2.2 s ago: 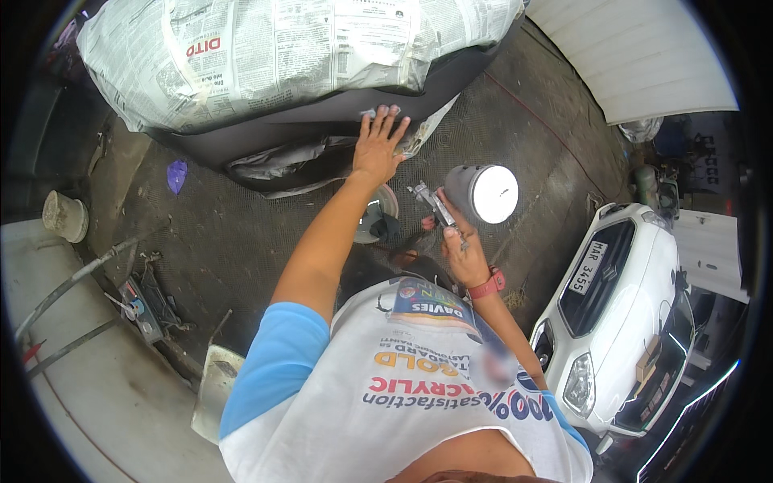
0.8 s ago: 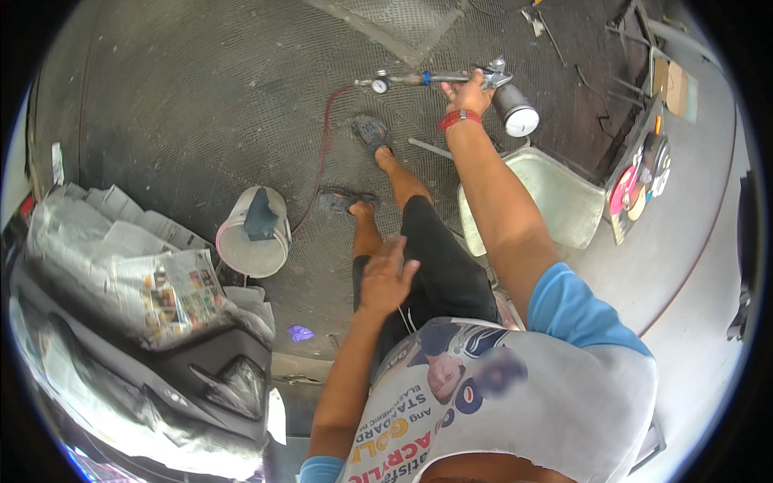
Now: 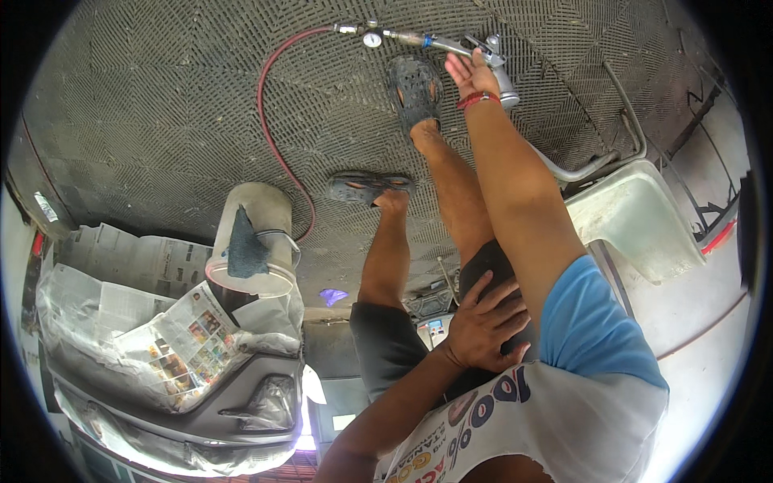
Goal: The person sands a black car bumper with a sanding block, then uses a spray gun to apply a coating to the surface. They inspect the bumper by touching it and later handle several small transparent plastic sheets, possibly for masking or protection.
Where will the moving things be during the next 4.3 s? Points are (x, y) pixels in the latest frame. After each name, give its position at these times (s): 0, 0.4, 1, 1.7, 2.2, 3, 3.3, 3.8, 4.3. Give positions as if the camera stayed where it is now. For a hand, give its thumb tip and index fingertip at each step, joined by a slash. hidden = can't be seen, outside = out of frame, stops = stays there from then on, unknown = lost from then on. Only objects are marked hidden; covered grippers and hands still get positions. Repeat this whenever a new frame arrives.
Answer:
thin rectangular putty spreader: hidden hidden hidden hidden (485, 320) (485, 320) (486, 317) (485, 278) (467, 315)
left hand: (522, 341)/(524, 315) (526, 317)/(526, 291) (451, 363)/(444, 343) (444, 448)/(439, 440) outside (494, 440)/(503, 439) (473, 321)/(492, 313) (474, 283)/(497, 275) (465, 321)/(468, 310)
right hand: (477, 48)/(467, 50) (474, 56)/(475, 76) (600, 214)/(602, 180) (304, 395)/(300, 384) (314, 336)/(307, 325) (341, 379)/(330, 379) (349, 397)/(344, 396) (357, 408)/(349, 410) (398, 377)/(391, 372)

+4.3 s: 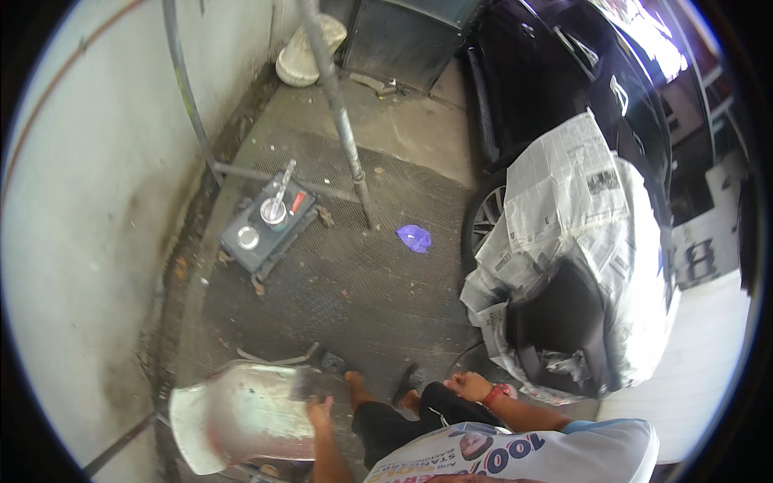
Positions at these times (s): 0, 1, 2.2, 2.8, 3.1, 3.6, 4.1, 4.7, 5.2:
thin rectangular putty spreader: (312, 385) (528, 344) (594, 356) (599, 386) (616, 361) (607, 391) (603, 394) (616, 370) (601, 380)
thin rectangular putty spreader: hidden (560, 338) (589, 323) (609, 351) (610, 334) (610, 349) (616, 348) (603, 337) (615, 339)
left hand: (324, 395)/(318, 395) (515, 358)/(502, 346) (589, 343)/(575, 330) (600, 359)/(585, 343) (611, 347)/(595, 337) (612, 353)/(595, 335) (606, 355)/(591, 345) (614, 392)/(584, 343) (590, 394)/(583, 350)
right hand: (445, 383)/(450, 386) (571, 328)/(564, 320) (597, 314)/(595, 298) (615, 338)/(619, 314) (617, 321)/(620, 304) (616, 335)/(621, 313) (622, 335)/(626, 312) (614, 318)/(612, 300) (623, 323)/(626, 300)

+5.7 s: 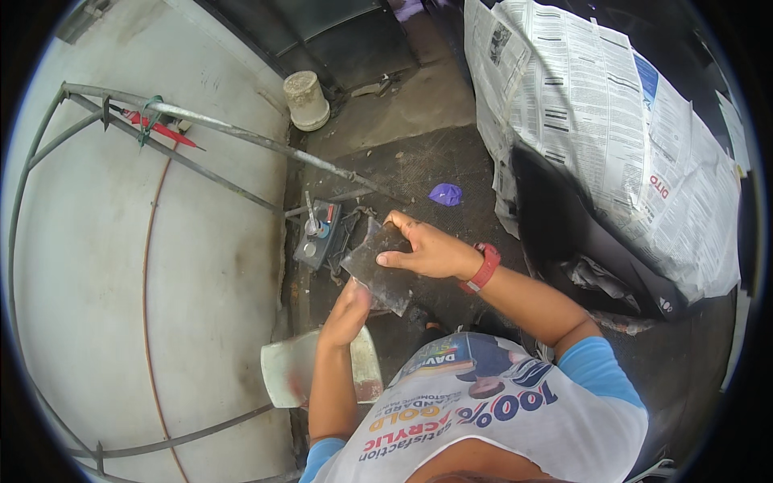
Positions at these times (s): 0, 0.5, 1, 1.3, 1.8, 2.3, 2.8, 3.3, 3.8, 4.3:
thin rectangular putty spreader: (386, 287) (373, 261) (386, 282) (397, 287) (372, 264) (365, 265) (375, 283) (375, 285) (369, 296) (374, 293)
thin rectangular putty spreader: (374, 254) (420, 231) (396, 256) (392, 245) (424, 269) (409, 256) (394, 258) (386, 259) (414, 257) (437, 280)
left hand: (370, 289)/(369, 248) (383, 265)/(384, 252) (400, 275)/(399, 273) (397, 281)/(395, 266) (375, 272)/(364, 249) (385, 270)/(382, 264) (400, 283)/(395, 275) (397, 279)/(393, 274) (354, 286)/(356, 283) (379, 303)/(367, 290)
right hand: (381, 259)/(383, 235) (413, 223)/(422, 204) (392, 244)/(398, 224) (393, 235)/(399, 215) (418, 248)/(405, 247) (410, 233)/(419, 217) (390, 245)/(397, 227) (382, 249)/(388, 229) (413, 249)/(412, 240) (427, 272)/(419, 257)

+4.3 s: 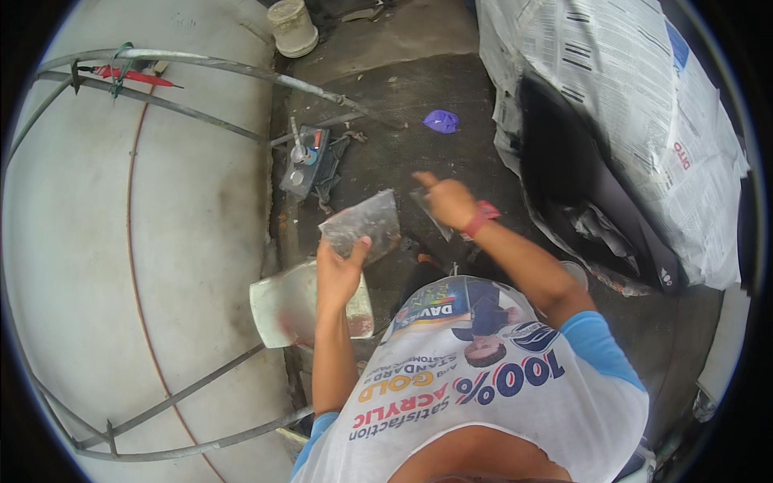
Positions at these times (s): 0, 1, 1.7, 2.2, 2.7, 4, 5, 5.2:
thin rectangular putty spreader: (362, 227) (280, 216) (396, 217) (376, 172) (429, 170) (384, 207) (396, 192) (405, 205)
thin rectangular putty spreader: (432, 213) (401, 211) (434, 128) (347, 199) (328, 203) (387, 259) (345, 210) (336, 205)
left hand: (368, 238)/(354, 223) (277, 221)/(264, 210) (379, 211)/(380, 216) (335, 208)/(347, 191) (319, 222)/(325, 202) (388, 233)/(391, 222) (340, 231)/(345, 201) (339, 221)/(331, 198)
right hand: (422, 203)/(413, 186) (402, 211)/(398, 202) (453, 134)/(458, 119) (396, 216)/(398, 185) (434, 149)/(437, 140) (391, 200)/(388, 173) (396, 172)/(405, 153) (400, 184)/(396, 172)

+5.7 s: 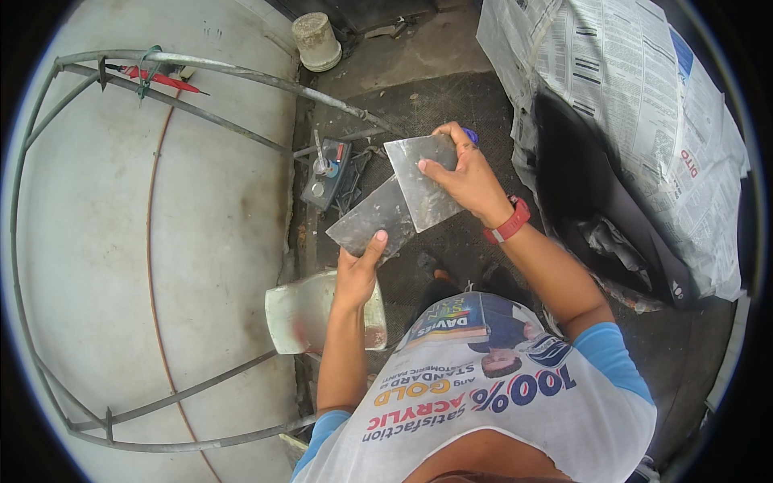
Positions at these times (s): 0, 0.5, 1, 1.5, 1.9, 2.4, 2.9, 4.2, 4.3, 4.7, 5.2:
thin rectangular putty spreader: (425, 179) (421, 175) (385, 212) (383, 223) (412, 202) (353, 199) (352, 183) (353, 123) (349, 111) (345, 120) (311, 145)
thin rectangular putty spreader: (374, 222) (369, 213) (397, 238) (416, 256) (365, 244) (318, 225) (319, 222) (352, 141) (349, 133) (301, 156) (259, 197)
left hand: (381, 230)/(379, 212) (387, 218)/(382, 207) (396, 227)/(394, 215) (411, 244)/(405, 229) (354, 240)/(351, 231) (319, 226)/(315, 225) (309, 222)/(308, 214) (337, 150)/(327, 148) (325, 164)/(322, 166) (293, 165)/(299, 165) (251, 204)/(250, 205)
right hand: (419, 170)/(429, 146) (409, 170)/(420, 149) (394, 211)/(392, 183) (391, 225)/(381, 198) (406, 181)/(407, 168) (369, 217)/(353, 205) (349, 183)/(349, 182) (362, 129)/(369, 131) (358, 117)/(366, 124) (343, 112)/(350, 126) (308, 142)/(311, 144)

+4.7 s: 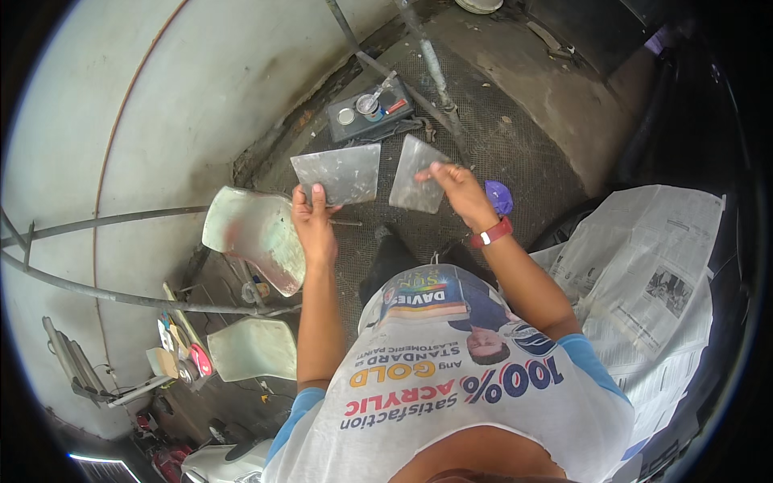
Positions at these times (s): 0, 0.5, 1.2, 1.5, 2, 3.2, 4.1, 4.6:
thin rectangular putty spreader: (419, 175) (362, 157) (288, 92) (288, 95) (265, 139) (344, 144) (350, 120) (357, 107)
thin rectangular putty spreader: (338, 175) (265, 152) (296, 164) (259, 166) (263, 141) (342, 146) (333, 120) (340, 105)
left hand: (320, 185)/(328, 182) (250, 158)/(251, 150) (288, 166)/(292, 170) (251, 167)/(249, 161) (255, 140)/(256, 143) (334, 143)/(343, 147) (346, 120)/(347, 122) (350, 105)/(355, 109)
right hand: (427, 169)/(418, 182) (362, 153)/(363, 152) (291, 85)/(297, 74) (288, 80)/(289, 68) (287, 136)/(300, 137) (383, 102)/(388, 107) (391, 85)/(394, 89) (386, 79)/(388, 83)

